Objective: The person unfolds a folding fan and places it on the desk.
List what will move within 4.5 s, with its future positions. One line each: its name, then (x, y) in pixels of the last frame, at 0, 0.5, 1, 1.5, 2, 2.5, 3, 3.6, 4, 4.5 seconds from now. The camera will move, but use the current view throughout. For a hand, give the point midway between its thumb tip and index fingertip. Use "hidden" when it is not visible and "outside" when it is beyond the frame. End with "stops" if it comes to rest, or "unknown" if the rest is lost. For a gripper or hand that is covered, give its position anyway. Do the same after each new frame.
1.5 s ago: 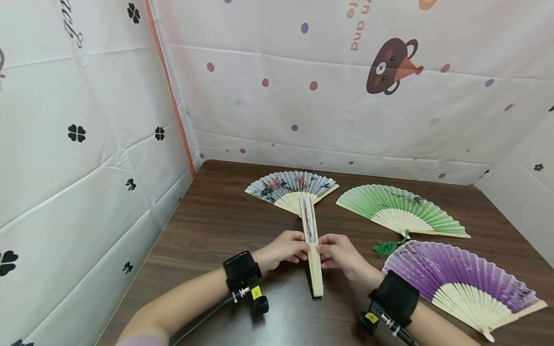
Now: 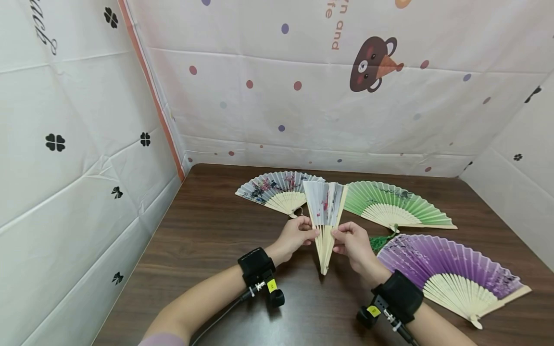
white folding fan with red blossoms: (325, 221) (326, 216) (326, 210) (328, 204) (329, 197) (332, 190) (329, 203) (323, 232) (320, 242) (320, 243)
left hand: (321, 231) (316, 229) (311, 226) (308, 223) (304, 221) (304, 219) (296, 229) (263, 249) (261, 257) (260, 262)
right hand: (337, 233) (344, 231) (351, 229) (358, 227) (364, 225) (369, 222) (366, 231) (362, 251) (364, 256) (365, 257)

